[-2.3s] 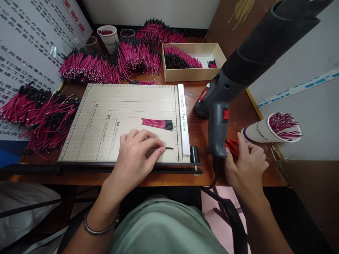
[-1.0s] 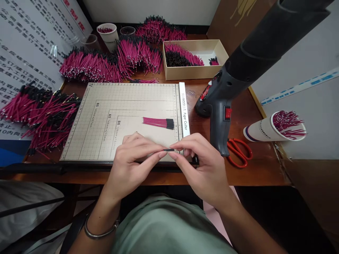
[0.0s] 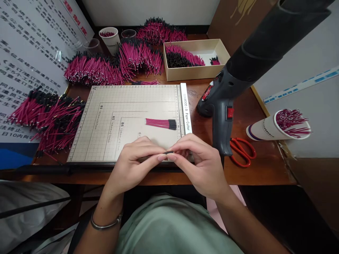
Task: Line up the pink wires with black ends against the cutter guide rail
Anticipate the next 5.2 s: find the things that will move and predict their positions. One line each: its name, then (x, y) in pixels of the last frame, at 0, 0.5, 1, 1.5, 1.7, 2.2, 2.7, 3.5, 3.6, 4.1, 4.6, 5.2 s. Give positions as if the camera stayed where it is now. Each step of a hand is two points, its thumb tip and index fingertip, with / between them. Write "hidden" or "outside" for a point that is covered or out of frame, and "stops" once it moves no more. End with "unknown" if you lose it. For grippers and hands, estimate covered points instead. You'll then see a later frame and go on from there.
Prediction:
right hand: (167, 153)/(167, 155) (167, 151)/(165, 155) (167, 152)/(165, 156) stops

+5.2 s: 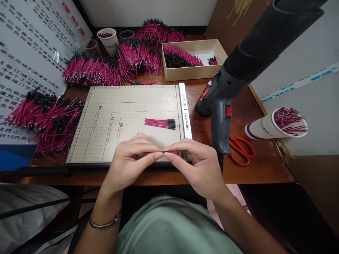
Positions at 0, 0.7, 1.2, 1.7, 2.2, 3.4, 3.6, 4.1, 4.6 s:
pink wire with black end: (163, 152) (163, 152) (164, 152) (163, 152) (163, 154) (163, 152) (164, 152) (166, 151) (172, 155)
left hand: (165, 152)/(166, 157) (164, 152)/(166, 155) (164, 154)/(166, 156) (163, 153)/(165, 155) (165, 155)/(168, 159) (165, 154)/(170, 164) (165, 155)/(171, 164) (165, 151)/(169, 158) (171, 157)/(178, 161)
right hand: (165, 153)/(162, 155) (164, 154)/(161, 155) (164, 153)/(161, 155) (165, 153)/(161, 155) (164, 155)/(162, 157) (162, 153)/(165, 156) (163, 155)/(165, 159) (169, 152)/(168, 148) (172, 154)/(171, 155)

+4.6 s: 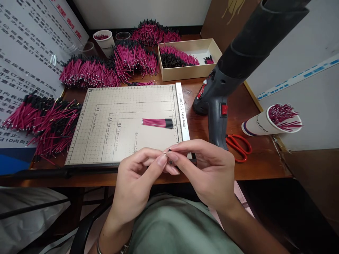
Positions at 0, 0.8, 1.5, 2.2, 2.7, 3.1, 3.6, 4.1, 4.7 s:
pink wire with black end: (167, 152) (170, 152) (170, 154) (166, 142) stops
pink wire with black end: hidden hidden hidden hidden hidden (166, 132) (169, 133) (173, 136) (173, 140)
left hand: (167, 155)/(175, 158) (168, 155)/(177, 159) (171, 157)/(180, 163) (168, 142)/(169, 143) (164, 127)/(165, 128) (165, 128)/(165, 131) (169, 132)/(170, 135) (170, 136)/(174, 139) (171, 140)/(173, 142)
right hand: (168, 152)/(167, 153) (167, 154)/(164, 150) (168, 152)/(166, 158) (188, 140)/(185, 135) (182, 129)/(185, 109) (180, 130)/(179, 115) (175, 131)/(172, 136) (183, 134)/(175, 135) (182, 139)/(177, 141)

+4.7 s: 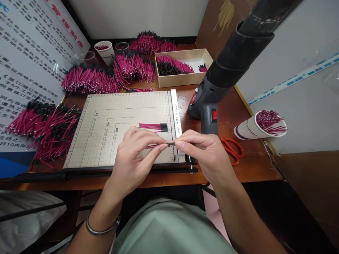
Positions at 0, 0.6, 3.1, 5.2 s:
left hand: (164, 144)/(166, 145) (162, 136)/(161, 139) (163, 132)/(161, 136) (161, 128)/(160, 134)
right hand: (173, 142)/(168, 145) (181, 133)/(182, 118) (170, 129)/(173, 108) (170, 126)/(174, 109)

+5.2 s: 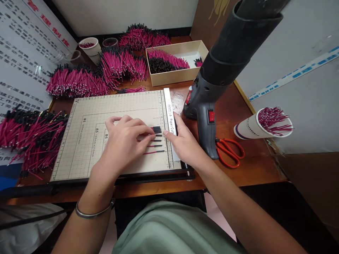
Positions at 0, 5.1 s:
pink wire with black end: (155, 136) (146, 137)
left hand: (153, 133)/(153, 139) (148, 122)/(150, 128)

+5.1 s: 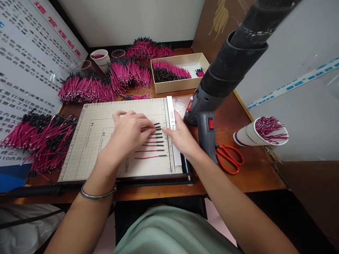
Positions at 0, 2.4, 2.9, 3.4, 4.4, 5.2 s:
left hand: (152, 127)/(153, 133) (154, 125)/(153, 128) (153, 124)/(153, 129) (153, 122)/(150, 125) stops

